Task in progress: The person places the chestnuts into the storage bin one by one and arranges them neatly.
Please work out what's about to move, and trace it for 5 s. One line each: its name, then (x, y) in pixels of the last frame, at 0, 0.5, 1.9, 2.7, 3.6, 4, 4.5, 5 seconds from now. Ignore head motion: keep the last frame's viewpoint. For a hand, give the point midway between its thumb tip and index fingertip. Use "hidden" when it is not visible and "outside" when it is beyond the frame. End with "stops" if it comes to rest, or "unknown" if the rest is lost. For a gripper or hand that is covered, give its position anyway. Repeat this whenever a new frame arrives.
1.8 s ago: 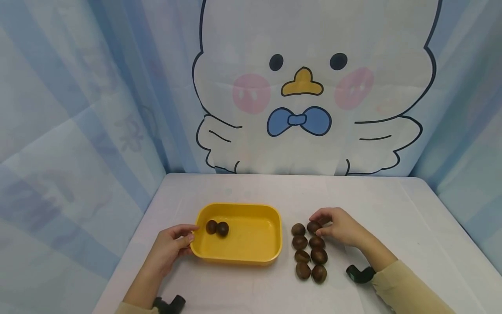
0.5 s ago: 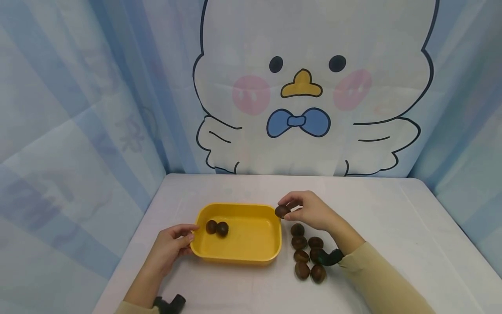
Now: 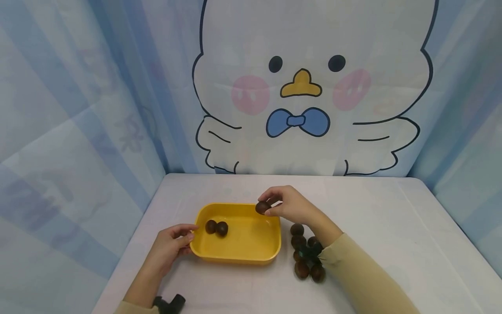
brown chestnut: (262, 208) (246, 211) (236, 227) stops
right hand: (263, 207) (247, 210) (236, 228) (238, 225) (227, 226) (226, 230) (229, 227) (242, 219)

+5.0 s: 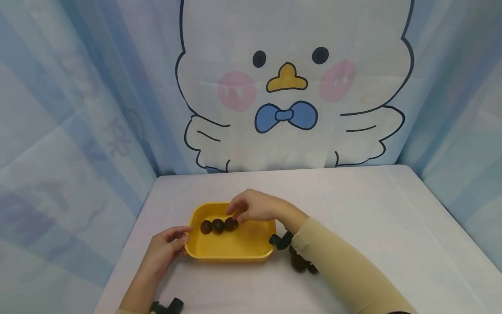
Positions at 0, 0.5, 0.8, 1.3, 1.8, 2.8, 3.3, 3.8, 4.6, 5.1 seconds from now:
brown chestnut: (292, 222) (292, 222) (292, 222) (292, 222) (292, 222) (291, 223) (294, 221) (296, 219) (286, 212) (273, 209)
right hand: (234, 217) (250, 215) (262, 214) (282, 214) (291, 215) (291, 222) (293, 222) (294, 219) (285, 211) (273, 209)

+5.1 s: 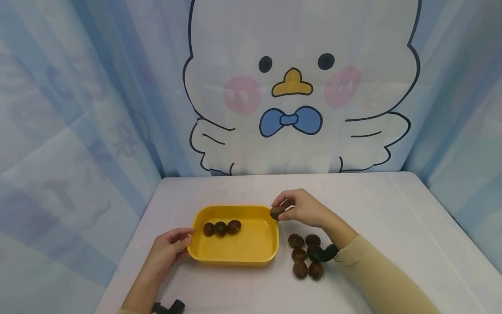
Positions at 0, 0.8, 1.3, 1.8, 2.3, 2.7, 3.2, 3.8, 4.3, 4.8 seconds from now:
brown chestnut: (277, 213) (255, 218) (248, 223) (247, 226) stops
right hand: (277, 212) (255, 217) (249, 223) (248, 227) (249, 227) (249, 222) (260, 212) (282, 214) (302, 222) (311, 234)

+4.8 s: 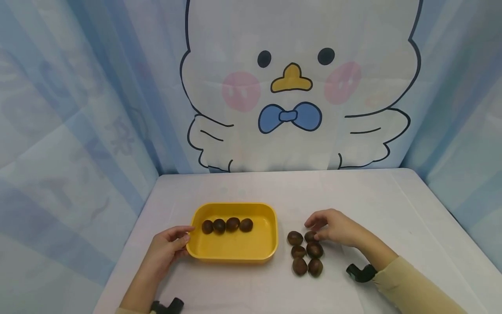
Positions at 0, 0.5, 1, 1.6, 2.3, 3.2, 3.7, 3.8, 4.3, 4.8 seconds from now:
brown chestnut: (311, 237) (312, 236) (313, 234) (311, 228) (294, 217) (265, 211) (256, 218) (256, 219) (256, 222) (257, 225)
right hand: (311, 232) (312, 236) (312, 235) (311, 227) (293, 215) (266, 211) (258, 218) (257, 219) stops

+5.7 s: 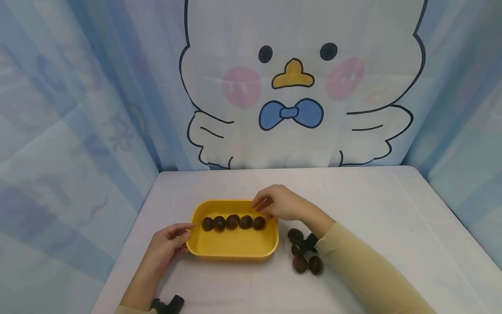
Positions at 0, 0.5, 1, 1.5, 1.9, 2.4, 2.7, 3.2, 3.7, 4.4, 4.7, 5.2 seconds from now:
brown chestnut: (295, 235) (295, 235) (295, 235) (295, 235) (295, 235) (294, 236) (295, 234) (292, 225) (280, 218) (261, 210) (252, 209) (235, 209)
right hand: (260, 210) (277, 210) (294, 219) (300, 229) (298, 233) (295, 234) (296, 233) (292, 224) (282, 217) (263, 209) (254, 208) (237, 209)

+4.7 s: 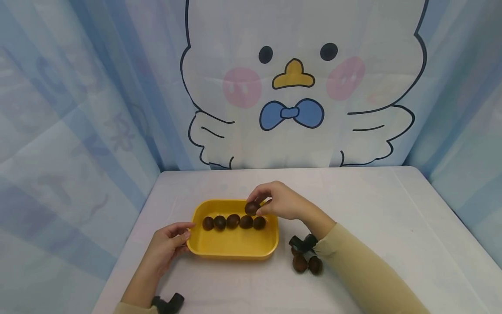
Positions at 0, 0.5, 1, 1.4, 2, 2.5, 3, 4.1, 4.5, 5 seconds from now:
brown chestnut: (252, 208) (235, 209) (219, 215) (210, 226) (205, 234) stops
right hand: (254, 208) (237, 208) (221, 215) (213, 226) (207, 233) (206, 234) (207, 221) (231, 211) (248, 210) (269, 214)

